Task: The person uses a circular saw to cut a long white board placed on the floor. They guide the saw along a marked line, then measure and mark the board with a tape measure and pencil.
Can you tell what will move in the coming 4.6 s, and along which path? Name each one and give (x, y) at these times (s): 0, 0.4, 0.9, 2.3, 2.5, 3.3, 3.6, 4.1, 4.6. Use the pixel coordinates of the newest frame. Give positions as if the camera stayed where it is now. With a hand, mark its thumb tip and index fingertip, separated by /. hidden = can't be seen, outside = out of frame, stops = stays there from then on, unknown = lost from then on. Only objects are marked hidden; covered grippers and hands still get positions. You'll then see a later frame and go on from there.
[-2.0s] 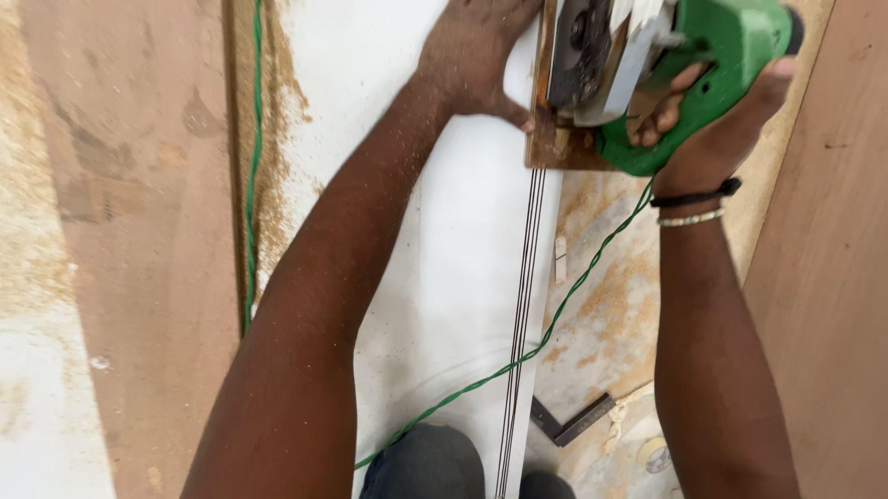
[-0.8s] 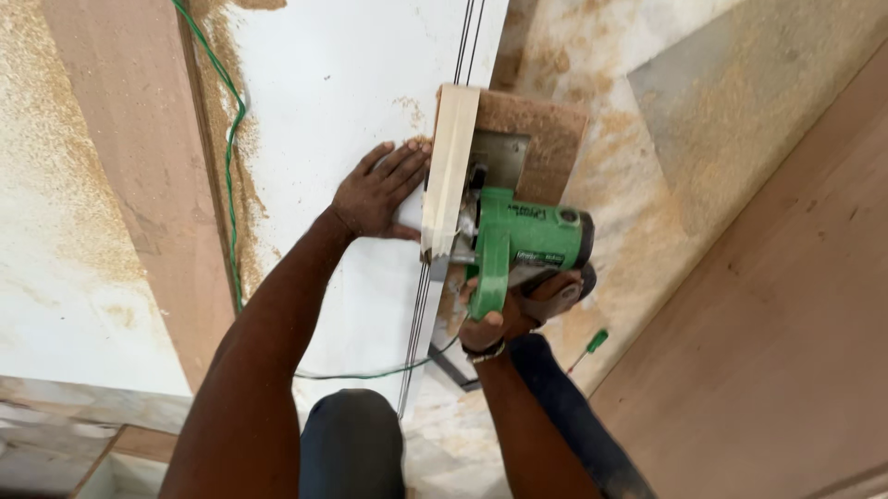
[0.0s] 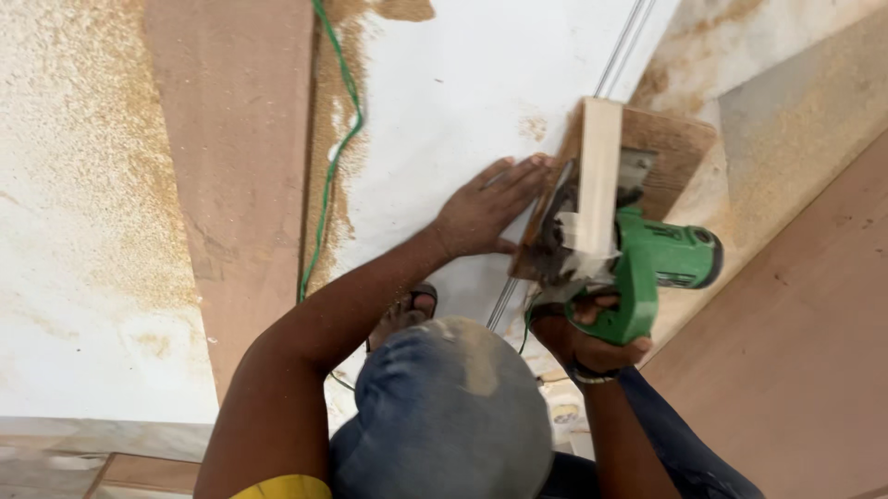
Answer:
green circular saw with wooden base: (622, 229) (624, 201) (635, 182) (723, 75) (741, 48) outside outside outside outside
left hand: (512, 257)/(547, 172) (510, 236)/(556, 148) (511, 216)/(573, 122) (567, 122)/outside (577, 102)/outside outside outside outside outside
right hand: (643, 341)/(606, 297) (666, 331)/(614, 280) (688, 316)/(627, 264) (840, 192)/(725, 156) (868, 167)/(743, 133) outside outside outside outside

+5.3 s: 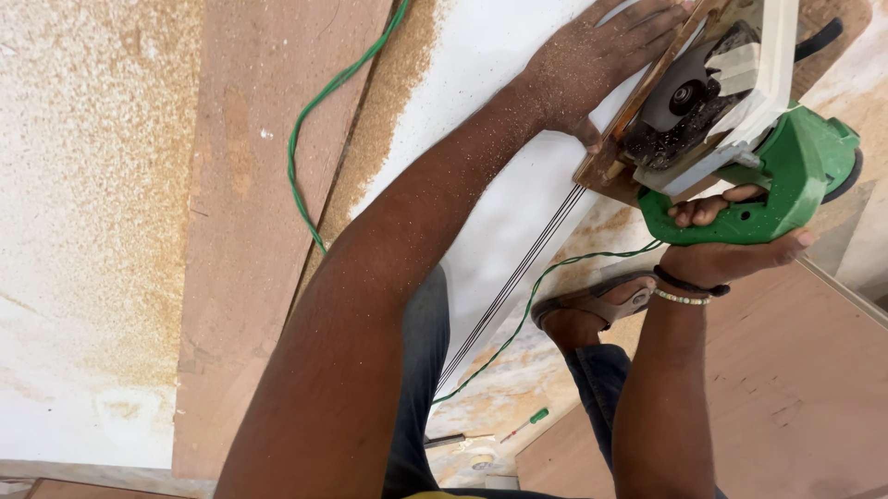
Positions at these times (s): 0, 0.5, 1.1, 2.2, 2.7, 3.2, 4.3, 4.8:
green circular saw with wooden base: (728, 125) (782, 78) (828, 12) outside outside outside outside outside
left hand: (577, 154)/(678, 29) (606, 115)/outside (629, 59)/outside (658, 52)/outside (658, 25)/outside outside outside outside
right hand: (824, 251)/(734, 205) outside/(775, 165) outside/(799, 109) (880, 148)/(785, 112) outside/(872, 59) outside outside outside

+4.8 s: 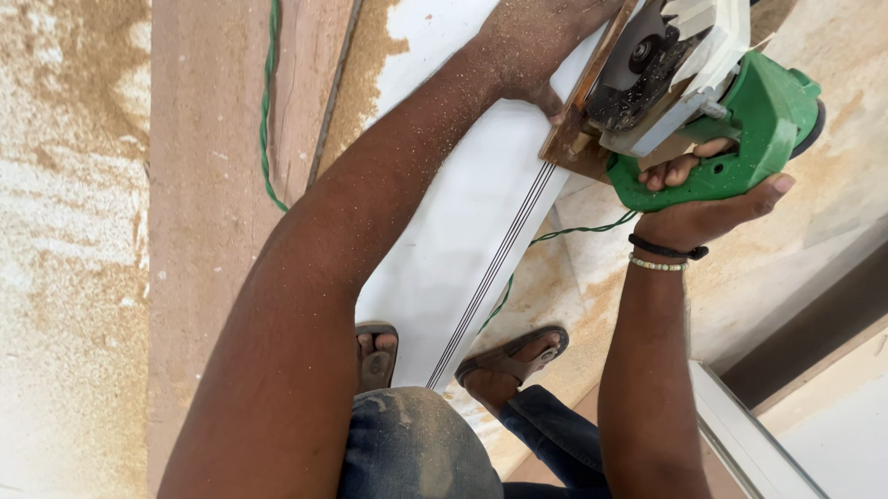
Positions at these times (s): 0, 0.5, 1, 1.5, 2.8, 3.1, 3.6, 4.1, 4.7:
green circular saw with wooden base: (697, 90) (726, 47) (776, 12) outside outside outside outside outside outside
left hand: (551, 128)/outside (565, 90)/outside (586, 58)/outside (601, 22)/outside outside outside outside outside outside
right hand: (806, 190)/(703, 159) (841, 139)/(736, 114) (870, 103)/(761, 74) outside/(792, 25) outside outside outside outside outside

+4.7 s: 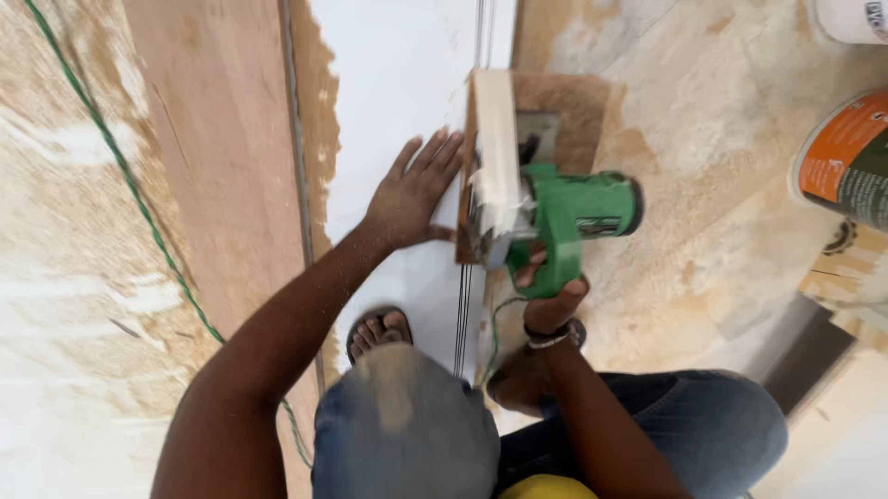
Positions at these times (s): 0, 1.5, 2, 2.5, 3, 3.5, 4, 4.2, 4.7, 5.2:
green circular saw with wooden base: (538, 191) (548, 84) (562, 10) outside outside outside outside outside outside outside
left hand: (454, 239)/(460, 138) (458, 142)/(470, 11) (461, 93)/outside (464, 63)/outside (461, 40)/outside outside outside outside outside (441, 136)/outside
right hand: (578, 279)/(535, 255) (657, 152)/(575, 134) (686, 75)/(594, 66) (700, 35)/(612, 32) outside/(619, 3) outside outside outside outside outside

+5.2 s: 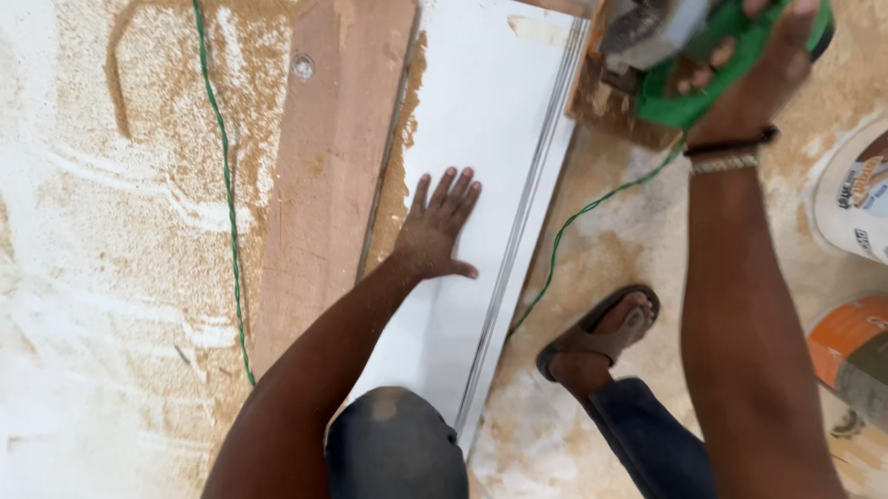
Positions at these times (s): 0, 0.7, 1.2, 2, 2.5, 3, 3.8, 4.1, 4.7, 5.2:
green circular saw with wooden base: (687, 49) outside outside hidden outside outside outside outside outside outside
left hand: (475, 281)/(475, 185) outside/(544, 459) outside outside outside outside outside outside outside outside
right hand: (808, 29)/(742, 35) outside outside unknown

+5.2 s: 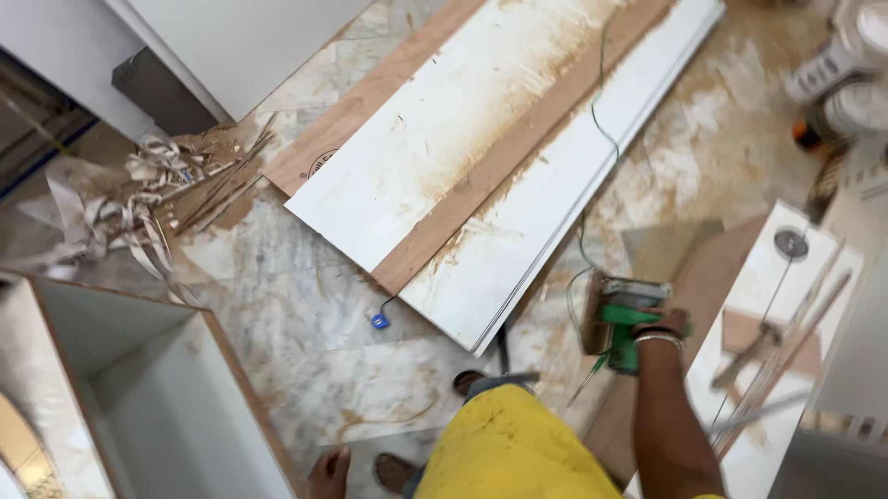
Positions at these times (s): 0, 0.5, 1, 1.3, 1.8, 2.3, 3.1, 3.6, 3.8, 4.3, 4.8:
green circular saw with wooden base: (627, 319) (652, 451) (607, 389) (586, 340) (566, 349) (554, 371) stops
blue tape measure: (379, 322) (379, 322) (379, 322) (379, 322) (379, 322) (379, 322) (379, 322) (379, 322) (379, 322) (375, 314) (396, 325)
left hand: (357, 428)/(352, 432) (304, 396)/(325, 405) (398, 322)/(386, 326) (427, 345)/(414, 348) (419, 358)/(411, 360) (435, 315)/(432, 295) (441, 298)/(447, 285) (437, 314)/(436, 297) (418, 310)/(410, 307) (389, 325)/(373, 310) (403, 330)/(400, 320)
right hand: (653, 298)/(636, 297) (591, 400)/(577, 391) (646, 393)/(632, 385) (608, 355)/(601, 348) (579, 388)/(576, 378) (541, 417)/(536, 410) (490, 329)/(495, 338) stops

